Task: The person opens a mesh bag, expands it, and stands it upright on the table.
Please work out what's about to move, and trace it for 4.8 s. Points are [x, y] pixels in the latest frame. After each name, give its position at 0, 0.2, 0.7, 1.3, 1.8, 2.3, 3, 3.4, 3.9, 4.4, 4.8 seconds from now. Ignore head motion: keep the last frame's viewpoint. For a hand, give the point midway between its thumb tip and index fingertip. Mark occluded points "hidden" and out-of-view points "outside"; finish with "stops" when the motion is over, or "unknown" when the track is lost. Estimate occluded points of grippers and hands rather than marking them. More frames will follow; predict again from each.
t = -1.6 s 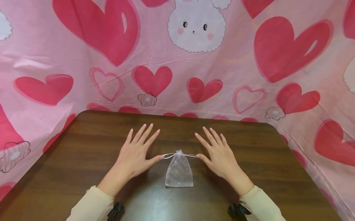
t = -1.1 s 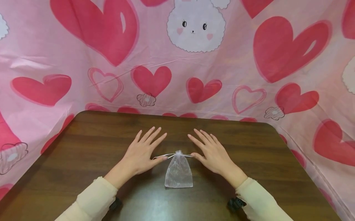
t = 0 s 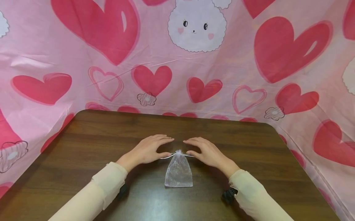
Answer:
sheer white mesh drawstring bag: [179, 171] [179, 171] [179, 171] [178, 171] [179, 171] [180, 172] [181, 171] [185, 168] [187, 164] stops
left hand: [172, 149] [173, 149] [175, 152] [176, 157] [176, 158] [178, 157] [178, 153] stops
right hand: [185, 149] [185, 150] [183, 153] [180, 156] [181, 158] [183, 158] [185, 153] [186, 151] stops

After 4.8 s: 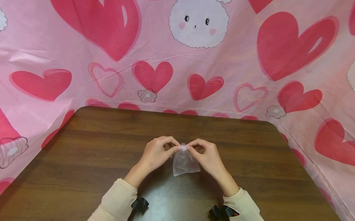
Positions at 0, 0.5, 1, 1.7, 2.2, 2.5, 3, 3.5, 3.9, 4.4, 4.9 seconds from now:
left hand: [180, 149] [179, 147] [178, 147] [177, 146] [176, 146] [176, 146] [175, 145] stops
right hand: [186, 148] [187, 146] [188, 146] [190, 144] [191, 144] [192, 144] [192, 143] [194, 143] stops

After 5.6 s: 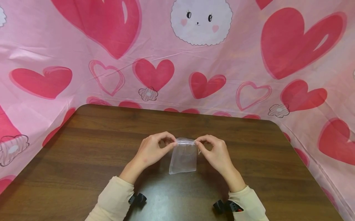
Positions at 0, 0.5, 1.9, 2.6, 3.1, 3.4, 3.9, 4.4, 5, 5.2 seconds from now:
sheer white mesh drawstring bag: [184, 156] [185, 155] [180, 152] [181, 151] [183, 153] [185, 151] [187, 147] [185, 144] [184, 141] [186, 140]

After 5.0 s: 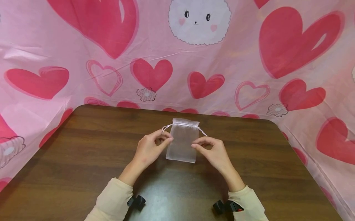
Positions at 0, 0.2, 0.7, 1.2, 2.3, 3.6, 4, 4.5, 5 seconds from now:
sheer white mesh drawstring bag: [183, 141] [185, 140] [188, 138] [186, 136] [185, 136] [183, 136] [185, 139] [186, 144] [186, 149]
left hand: [171, 140] [173, 141] [176, 146] [174, 144] [174, 142] [170, 137] [172, 139] [171, 138] [171, 136]
right hand: [193, 146] [194, 145] [197, 142] [196, 141] [195, 144] [200, 138] stops

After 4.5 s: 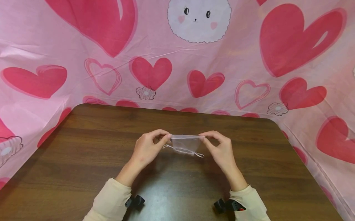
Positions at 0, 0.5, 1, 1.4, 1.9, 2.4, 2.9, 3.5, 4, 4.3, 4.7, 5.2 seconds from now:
sheer white mesh drawstring bag: [185, 144] [185, 149] [181, 152] [180, 151] [181, 153] [183, 153] [185, 154] [183, 156] [182, 149] [180, 146] [179, 142] [179, 145]
left hand: [171, 137] [170, 135] [176, 142] [175, 142] [177, 144] [179, 146] [181, 146] [181, 153] [176, 145] [175, 142] [180, 145] [181, 147]
right hand: [200, 138] [199, 139] [193, 142] [191, 143] [188, 145] [188, 147] [188, 148] [185, 149] [192, 141] [190, 141] [185, 145] [184, 148]

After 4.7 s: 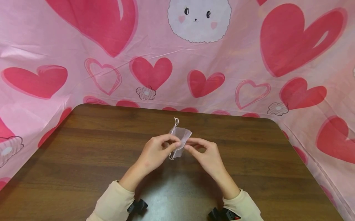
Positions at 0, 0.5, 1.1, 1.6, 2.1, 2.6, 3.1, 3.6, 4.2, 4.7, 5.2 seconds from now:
sheer white mesh drawstring bag: [180, 142] [179, 145] [183, 145] [179, 144] [183, 146] [183, 149] [184, 151] [181, 149] [182, 150] stops

